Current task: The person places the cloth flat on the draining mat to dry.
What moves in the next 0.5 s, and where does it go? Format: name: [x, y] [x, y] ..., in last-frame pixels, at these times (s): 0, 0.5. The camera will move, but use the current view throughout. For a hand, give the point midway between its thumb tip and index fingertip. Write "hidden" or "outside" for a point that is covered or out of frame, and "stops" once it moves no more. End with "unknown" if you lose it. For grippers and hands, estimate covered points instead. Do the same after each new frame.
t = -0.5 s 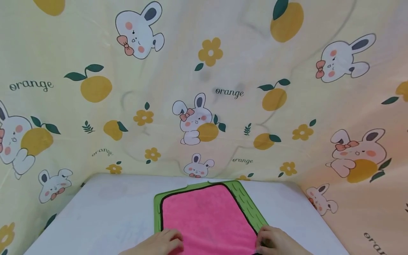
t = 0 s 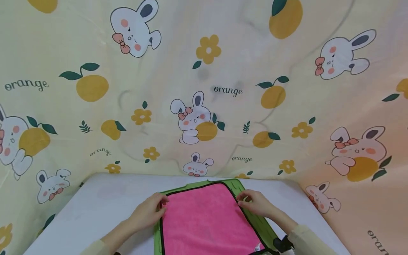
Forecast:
right hand: [241, 202] [232, 190]

